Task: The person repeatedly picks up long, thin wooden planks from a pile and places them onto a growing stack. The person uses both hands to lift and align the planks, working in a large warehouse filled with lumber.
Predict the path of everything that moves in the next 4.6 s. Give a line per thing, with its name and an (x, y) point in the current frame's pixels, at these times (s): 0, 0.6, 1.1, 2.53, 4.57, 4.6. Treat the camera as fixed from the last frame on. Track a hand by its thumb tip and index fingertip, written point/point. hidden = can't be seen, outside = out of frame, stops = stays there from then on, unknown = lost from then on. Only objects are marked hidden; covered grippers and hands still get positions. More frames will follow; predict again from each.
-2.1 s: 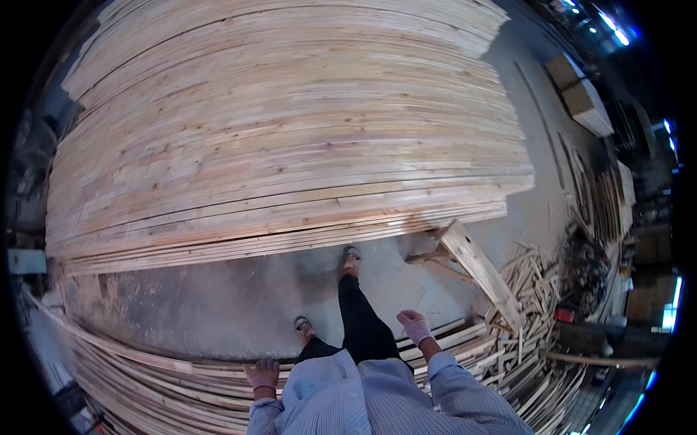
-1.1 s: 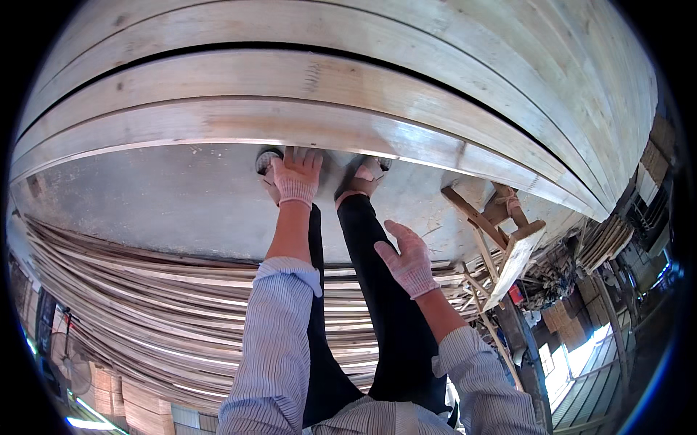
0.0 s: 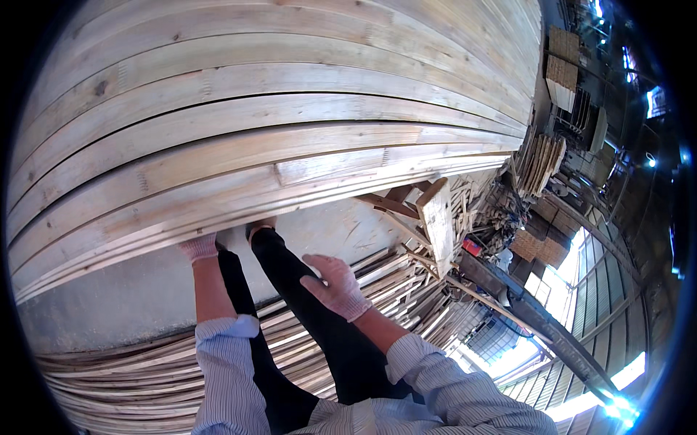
bundle of long pale wooden planks: (267, 204) (281, 247) (226, 283) outside stops
left hand: (165, 225)/(175, 202) (171, 272)/(180, 241) (206, 294)/(204, 272) outside (287, 431)/(294, 421) (288, 431)/(294, 421)
right hand: (305, 279)/(306, 258) (314, 266)/(331, 221) (313, 272)/(319, 246) (475, 341)/(488, 338) (396, 355)/(389, 340) (397, 362)/(390, 346)

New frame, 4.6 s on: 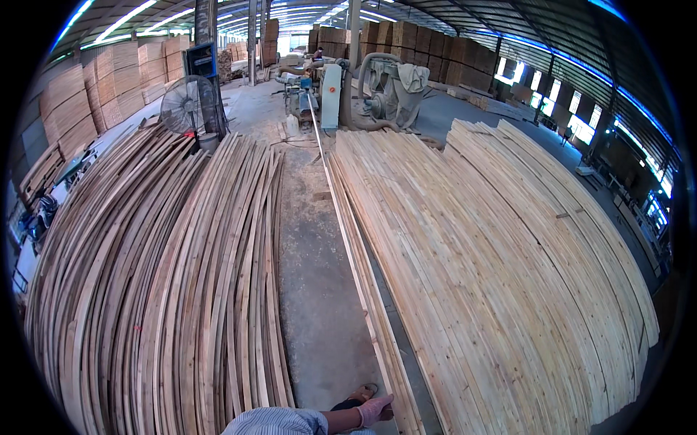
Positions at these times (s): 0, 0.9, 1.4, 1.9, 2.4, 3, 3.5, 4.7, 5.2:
long thin wooden plank: (355, 283) (355, 269) (337, 251) (344, 260) (344, 264) (344, 270) (353, 276) (345, 261) (337, 233)
left hand: (392, 396)/(397, 401) (381, 368)/(384, 371) (365, 343)/(373, 347) (373, 345)/(378, 349) (371, 346)/(376, 351) (366, 348)/(370, 353) (368, 348)/(373, 353) (351, 273)/(359, 280) (367, 357)/(369, 365)
right hand: outside outside outside outside (445, 433)/outside outside outside outside (397, 425)/outside

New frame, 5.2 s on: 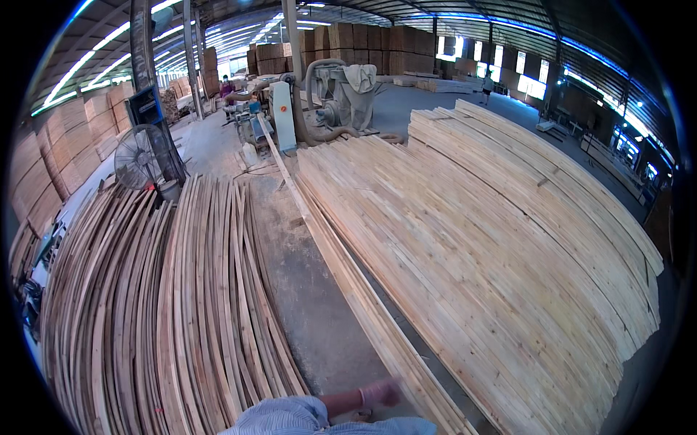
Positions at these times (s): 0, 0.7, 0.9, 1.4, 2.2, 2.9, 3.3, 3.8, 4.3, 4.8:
long thin wooden plank: (338, 277) (325, 253) (310, 235) (301, 209) hidden hidden hidden hidden hidden hidden
long thin wooden plank: hidden hidden hidden hidden hidden (419, 392) (404, 386) (369, 362) (364, 335) (360, 332)
left hand: (402, 387)/(405, 392) (364, 321)/(368, 331) (351, 316)/(357, 324) (357, 381)/(359, 386) (344, 429)/(341, 434) outside (365, 419)/(364, 425) (401, 402)/(402, 412) (413, 399)/(414, 401) (413, 402)/(417, 404)

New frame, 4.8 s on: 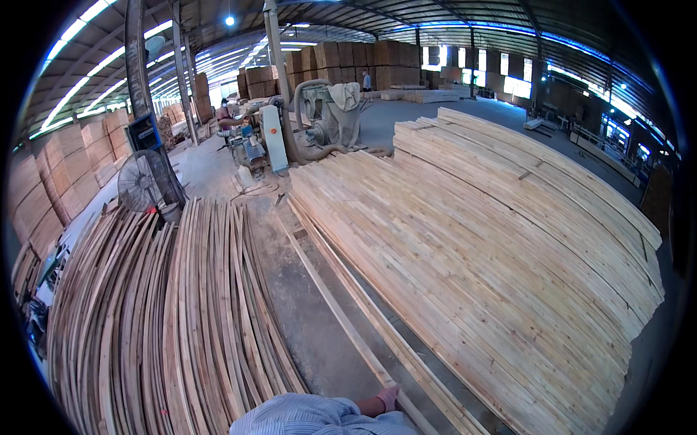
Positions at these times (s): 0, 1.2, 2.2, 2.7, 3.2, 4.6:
long thin wooden plank: (344, 321) (350, 318) (373, 327) (337, 293) (331, 279) (303, 242)
left hand: (402, 388)/(407, 390) (392, 380)/(395, 388) (390, 370)/(398, 372) (367, 336)/(374, 337) (350, 300)/(356, 302) (346, 310)/(352, 314)

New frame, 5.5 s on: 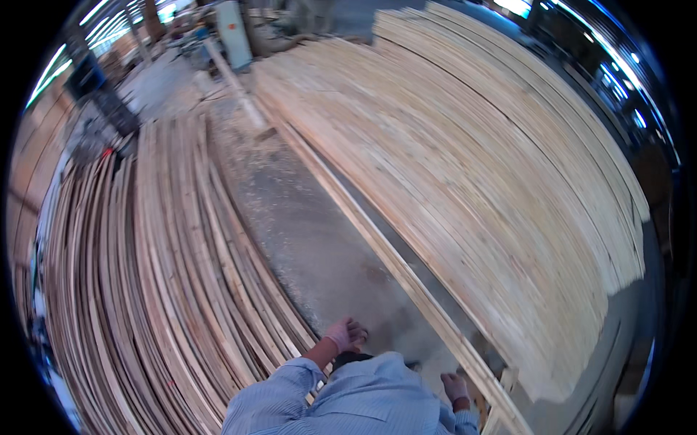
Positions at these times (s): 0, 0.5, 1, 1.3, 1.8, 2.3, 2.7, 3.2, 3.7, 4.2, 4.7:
long thin wooden plank: hidden hidden (415, 313) (410, 303) (404, 305) (378, 297) (361, 281) (334, 268) (320, 240) (345, 253) (341, 230)
left hand: (349, 320)/(350, 325) (328, 371)/(325, 373) (331, 393)/(326, 391) (339, 393)/(335, 389) (378, 340)/(378, 341) (404, 332)/(405, 333) (397, 332)/(398, 333) (391, 329)/(395, 329) (368, 302)/(369, 303) (406, 344)/(412, 345) (360, 250)/(365, 250)
right hand: (443, 376)/(444, 376) (454, 393)/(449, 398) (471, 380)/(462, 380) (471, 384)/(467, 384) (492, 415)/(491, 403) (483, 428)/(491, 418) outside outside outside (459, 424)/(469, 413) outside

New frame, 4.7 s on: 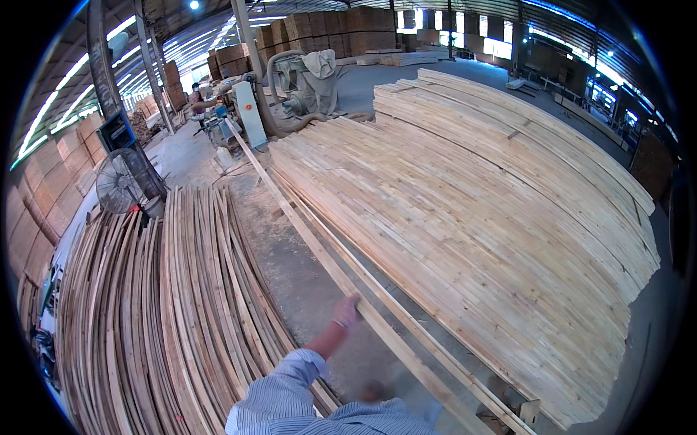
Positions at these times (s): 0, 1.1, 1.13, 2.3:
long thin wooden plank: (340, 278) (319, 245) (306, 242) hidden
left hand: (356, 293)/(361, 295) (353, 291)/(358, 294) (346, 288)/(350, 289) (342, 399)/(347, 408)
right hand: outside (443, 431)/(452, 425) outside/(449, 430) (484, 413)/(477, 415)

